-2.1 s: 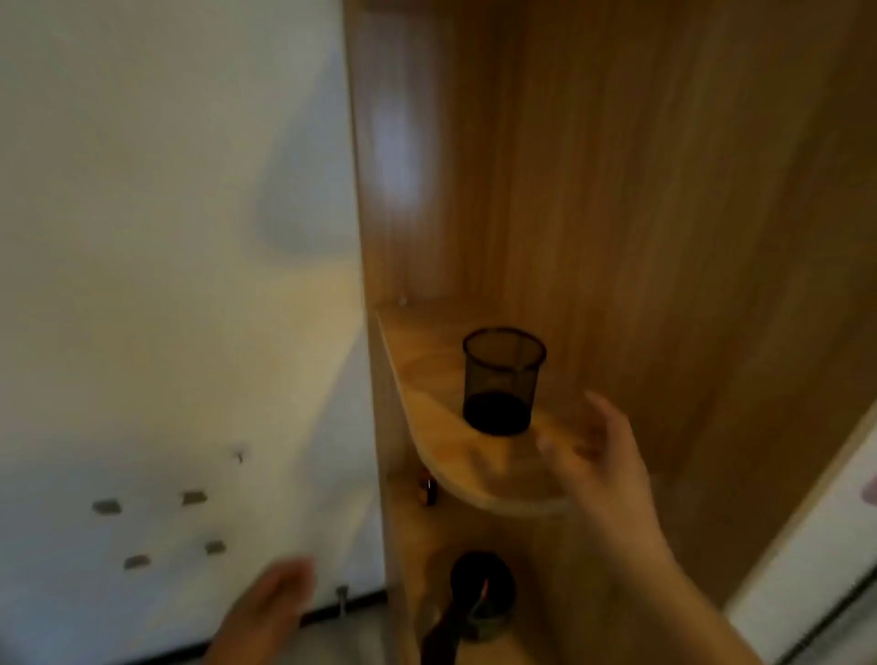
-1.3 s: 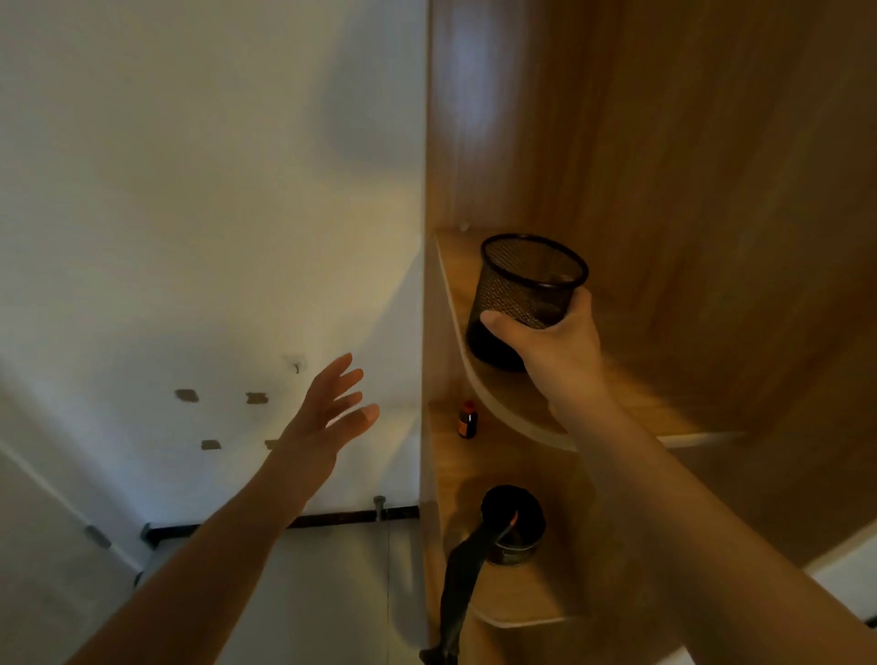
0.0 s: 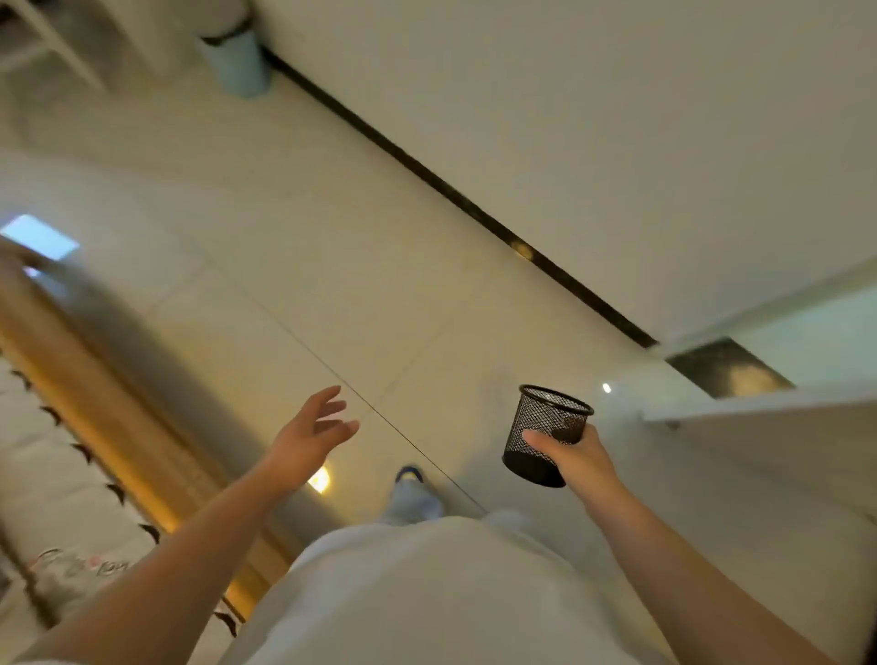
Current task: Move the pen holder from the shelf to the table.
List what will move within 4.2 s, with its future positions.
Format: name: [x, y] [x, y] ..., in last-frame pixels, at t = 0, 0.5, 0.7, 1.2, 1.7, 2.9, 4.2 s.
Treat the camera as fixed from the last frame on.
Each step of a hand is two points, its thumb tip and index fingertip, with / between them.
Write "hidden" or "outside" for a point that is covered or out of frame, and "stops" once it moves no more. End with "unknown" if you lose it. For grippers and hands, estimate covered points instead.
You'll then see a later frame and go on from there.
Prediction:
black mesh pen holder: [545, 435] [292, 190] [201, 112] [80, 11] outside outside outside
left hand: [356, 419]/[344, 384] [80, 211]/[66, 208] [15, 196]/[5, 207] outside outside outside outside
right hand: [521, 432]/[548, 419] [273, 192]/[293, 190] [179, 118]/[207, 118] [58, 15]/[98, 23] outside outside outside

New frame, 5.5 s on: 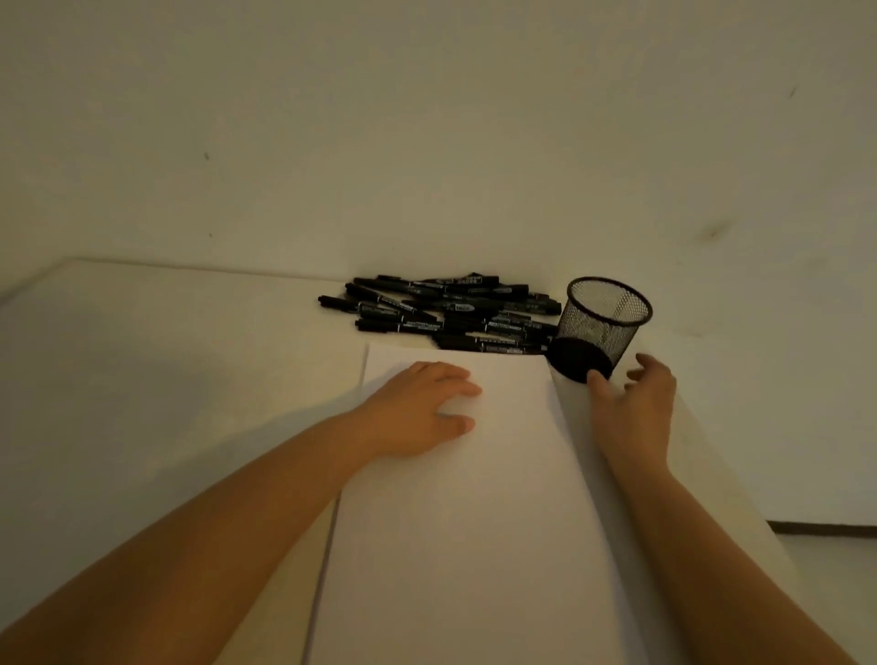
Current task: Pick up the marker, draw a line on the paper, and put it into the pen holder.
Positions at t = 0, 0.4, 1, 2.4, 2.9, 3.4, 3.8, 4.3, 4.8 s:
black marker: hidden hidden [499, 303] [483, 352] [521, 349] [468, 328] [437, 330] [429, 336] [463, 324]
left hand: [470, 418]/[481, 383] [432, 412]/[449, 374] [434, 410]/[449, 368] [426, 369]/[416, 380] [437, 373]/[425, 424] [369, 364]/[376, 364] [380, 385]/[395, 363] [378, 381]/[385, 375] [365, 364]/[365, 382]
right hand: [593, 374]/[638, 356] [489, 318]/[486, 307] [476, 299]/[481, 291] [443, 336]/[443, 363] [487, 336]/[498, 361] [427, 327]/[420, 331] [415, 322]/[416, 332] [402, 329]/[405, 337] [436, 312]/[429, 323]

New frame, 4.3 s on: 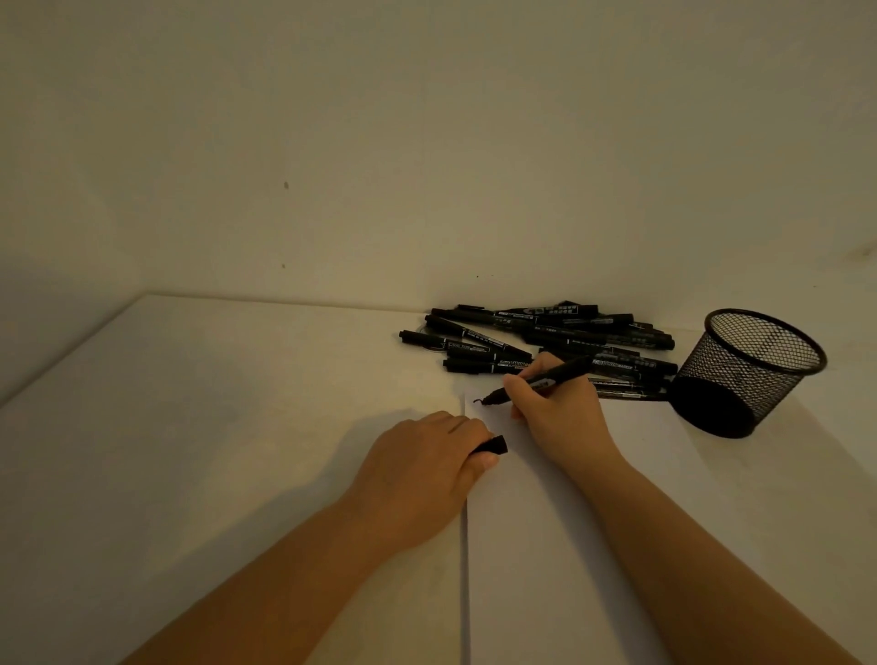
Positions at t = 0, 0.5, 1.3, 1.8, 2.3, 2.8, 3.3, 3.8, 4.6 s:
black marker: [540, 381] [587, 370] [546, 402] [554, 407] [543, 406] [540, 384] [762, 274] [744, 321] [751, 352]
black marker: hidden hidden hidden hidden hidden hidden hidden [559, 319] [622, 340]
left hand: [493, 441]/[492, 429] [475, 419]/[471, 439] [494, 427]/[480, 440] [490, 434]/[486, 478] [490, 428]/[518, 443] [515, 379]/[534, 389] [581, 277]/[585, 264] [554, 312]/[550, 304] [605, 352]/[622, 344]
right hand: [506, 373]/[512, 383] [551, 355]/[545, 368] [516, 373]/[512, 411] [510, 389]/[525, 416] [516, 368]/[519, 409] [558, 382]/[551, 384] [746, 265]/[758, 249] [736, 302]/[740, 264] [644, 318]/[640, 316]

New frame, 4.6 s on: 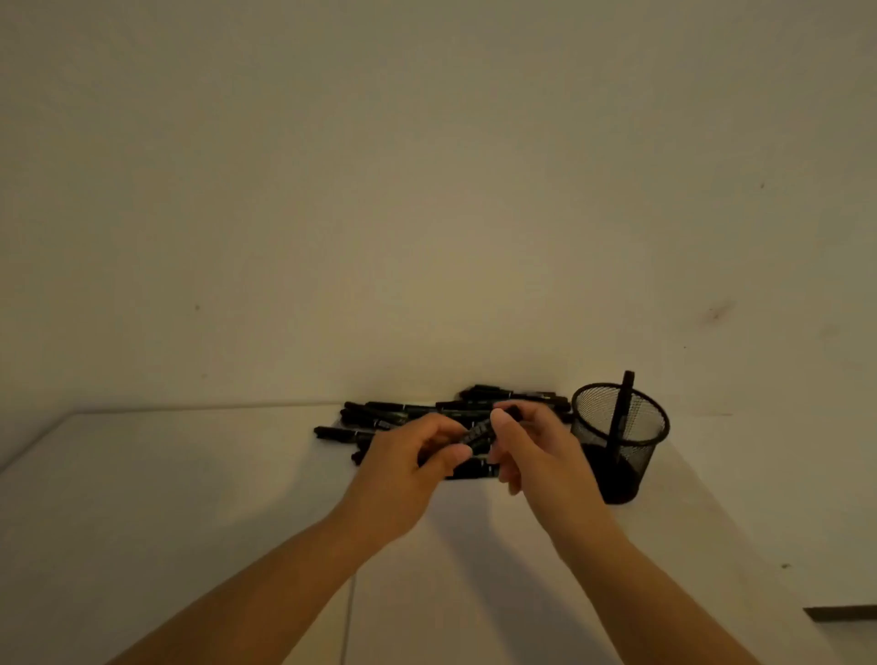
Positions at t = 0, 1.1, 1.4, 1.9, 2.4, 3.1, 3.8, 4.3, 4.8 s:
black marker: [478, 433] [441, 598] [440, 600] [503, 497] [453, 471] [452, 472] [429, 508] [417, 543] [432, 550]
left hand: [468, 444]/[478, 437] [388, 615]/[400, 664] [390, 618]/outside [328, 575]/[338, 622] [382, 571]/[394, 564] [384, 563]/[397, 560] [384, 560]/[384, 573] [388, 564]/[391, 565] [383, 579]/[392, 597]
right hand: [492, 412]/[490, 410] [417, 548]/[433, 609] [417, 558]/[439, 595] [473, 467]/[469, 502] [438, 459]/[430, 479] [434, 460]/[433, 476] [418, 490]/[414, 509] [406, 509]/[389, 550] [411, 528]/[405, 567]

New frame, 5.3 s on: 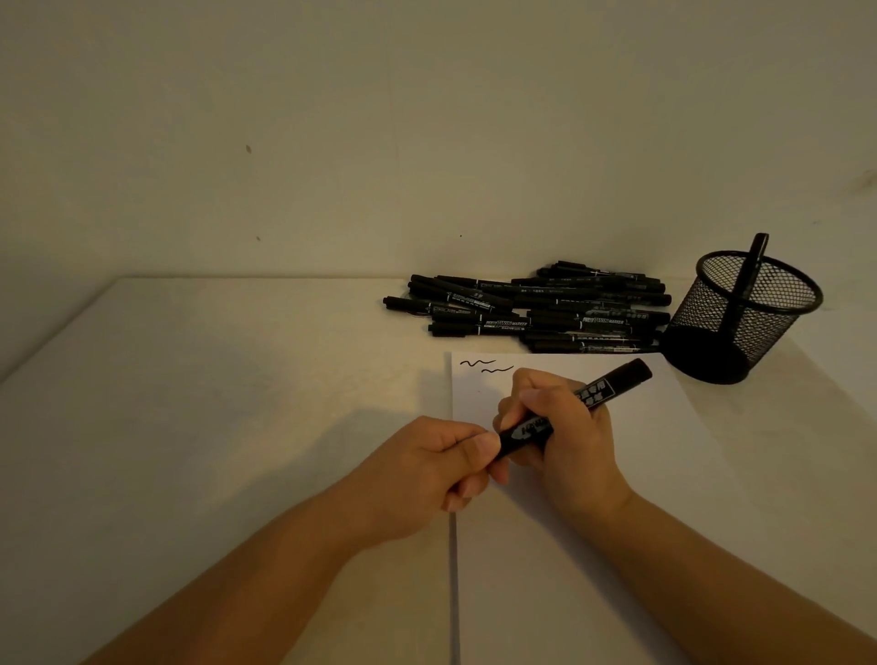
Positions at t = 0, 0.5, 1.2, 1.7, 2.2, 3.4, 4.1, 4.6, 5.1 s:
black marker: [560, 414] [518, 380] [757, 213] [733, 274] [721, 268] [749, 293] stops
black marker: hidden hidden hidden [559, 283] [564, 281] [615, 286] [591, 397] [641, 404] [600, 402]
left hand: [501, 433]/[509, 482] [455, 392]/[478, 411] [566, 234]/[553, 242] [540, 283]/[534, 271] [543, 268]/[534, 267] [565, 298]/[578, 297] [547, 399]/[532, 406] [573, 435]/[586, 480] [552, 425]/[520, 430]
right hand: [517, 398]/[515, 434] [560, 339]/[567, 366] [753, 199]/[756, 193] [729, 267]/[749, 201] [719, 260]/[713, 219] [606, 282]/[595, 298] [578, 376]/[577, 399] [609, 381]/[645, 407] [585, 376]/[580, 404]

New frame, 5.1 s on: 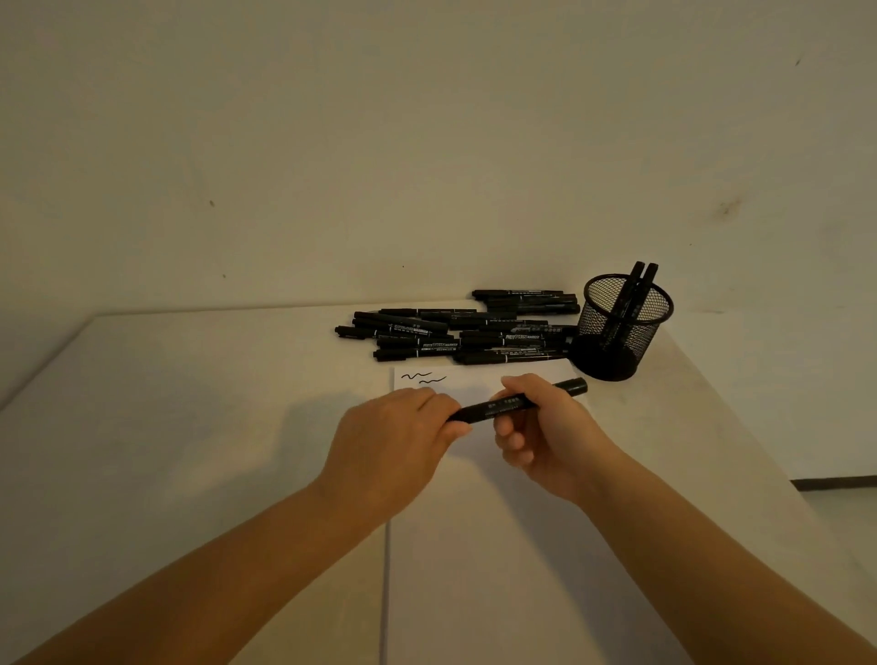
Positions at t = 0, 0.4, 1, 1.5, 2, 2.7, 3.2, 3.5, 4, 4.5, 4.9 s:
black marker: [504, 404] [512, 406] [537, 366] [507, 332] [491, 349] [515, 338] [500, 350] [482, 363] [498, 370] [498, 376] [494, 377]
left hand: [464, 425]/[446, 431] [469, 414]/[452, 433] [423, 433]/[438, 406] [419, 471]/[437, 434] [460, 406]/[461, 398] [447, 403]/[448, 404] [448, 393]/[445, 403] [449, 394]/[448, 406] [456, 393]/[450, 406] [453, 404]/[454, 430] [450, 402]/[445, 433]
right hand: [497, 384]/[491, 407] [498, 391]/[498, 415] [506, 364]/[499, 363] [484, 332]/[482, 336] [469, 351]/[465, 357] [487, 338]/[481, 338] [477, 347]/[470, 359] [462, 356]/[464, 369] [464, 357]/[481, 374] [458, 375]/[479, 394] [456, 373]/[468, 394]

